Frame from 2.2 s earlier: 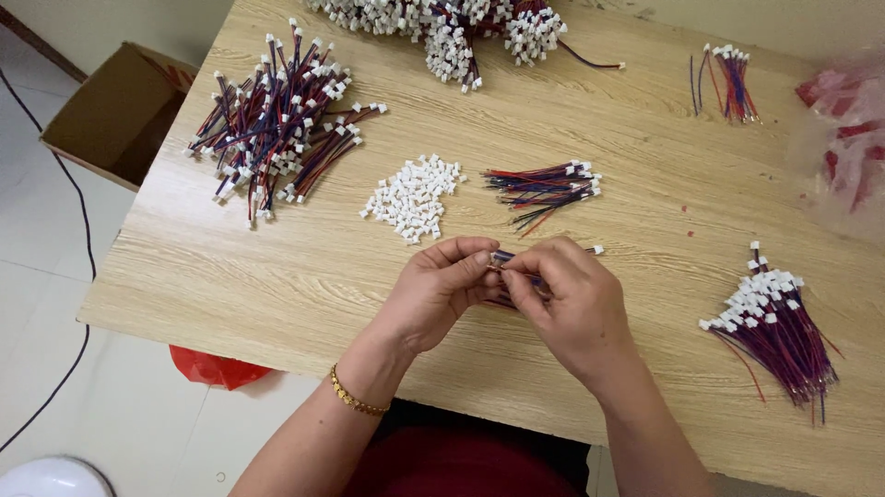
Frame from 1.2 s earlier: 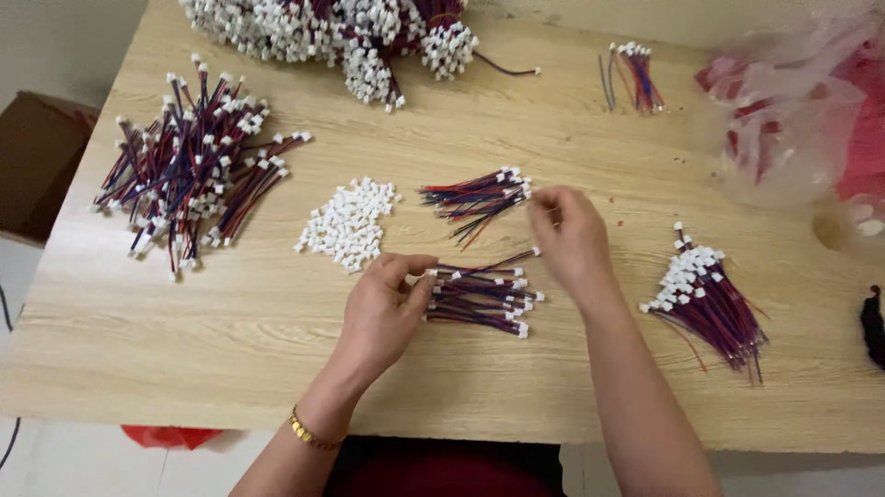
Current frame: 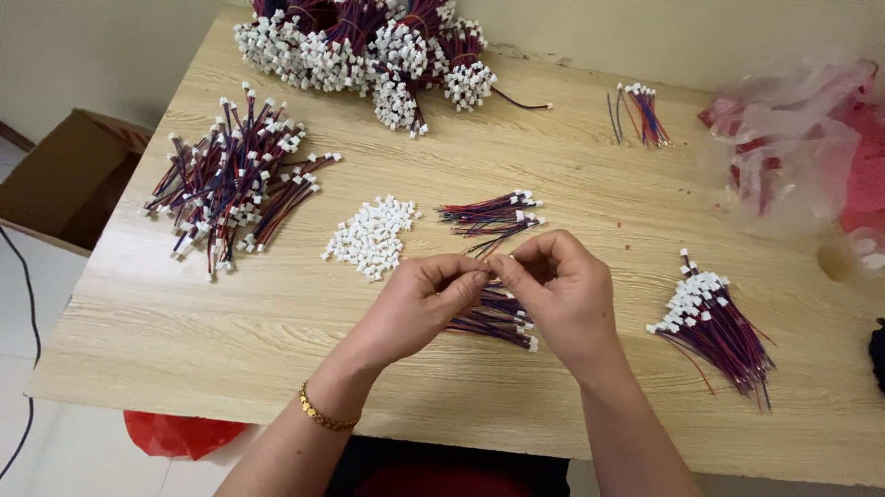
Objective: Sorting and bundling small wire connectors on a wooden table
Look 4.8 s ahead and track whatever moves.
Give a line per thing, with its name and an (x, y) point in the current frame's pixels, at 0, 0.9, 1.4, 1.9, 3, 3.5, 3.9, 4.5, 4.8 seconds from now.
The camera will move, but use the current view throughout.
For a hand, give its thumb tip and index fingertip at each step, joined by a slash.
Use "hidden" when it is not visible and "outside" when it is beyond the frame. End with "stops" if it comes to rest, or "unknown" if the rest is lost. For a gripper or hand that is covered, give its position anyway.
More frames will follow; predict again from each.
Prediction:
red, blue and black wire lead with white plug: (492, 269) (460, 286) (467, 281) (490, 285) (501, 275) (496, 290) (492, 297) stops
left hand: (483, 278)/(495, 280) (457, 299)/(458, 297) (433, 276)/(442, 274) (447, 281)/(449, 281) (422, 218)/(419, 213) (447, 283)/(455, 279) (453, 290)/(458, 288) (448, 286)/(450, 289) (438, 280)/(444, 278)
right hand: (496, 259)/(516, 257) (468, 287)/(465, 283) (476, 285)/(472, 287) (470, 284)/(466, 287) (477, 269)/(475, 272) (472, 287)/(474, 292) (470, 294)/(472, 295) (460, 297)/(459, 298) (469, 294)/(466, 295)

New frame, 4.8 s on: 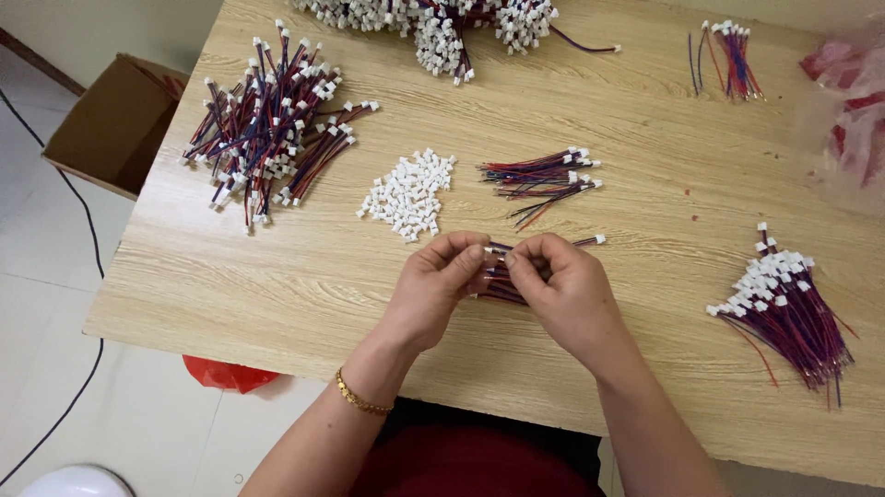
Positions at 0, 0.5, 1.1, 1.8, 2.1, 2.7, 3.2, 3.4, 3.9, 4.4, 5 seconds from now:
right hand: (513, 263)/(509, 264) (506, 268)/(504, 271) (498, 268)/(499, 273) (505, 267)/(507, 271) (507, 267)/(506, 270) (502, 270)/(497, 273) (500, 272)/(500, 270) (503, 266)/(505, 267) (507, 262)/(509, 267) (501, 263)/(506, 259) (580, 172)/(587, 180)

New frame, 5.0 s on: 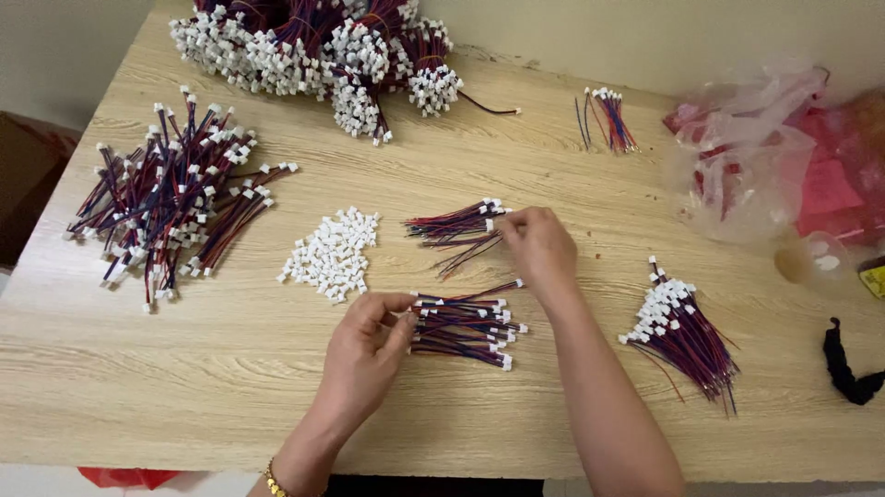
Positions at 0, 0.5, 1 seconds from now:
red, blue and black wire lead with white plug: (470, 251) (486, 281) (467, 278)
left hand: (411, 318)/(415, 306) (492, 289)/(504, 274) (414, 302)/(423, 304)
right hand: (497, 222)/(505, 229) (510, 274)/(520, 263) (524, 262)/(535, 249)

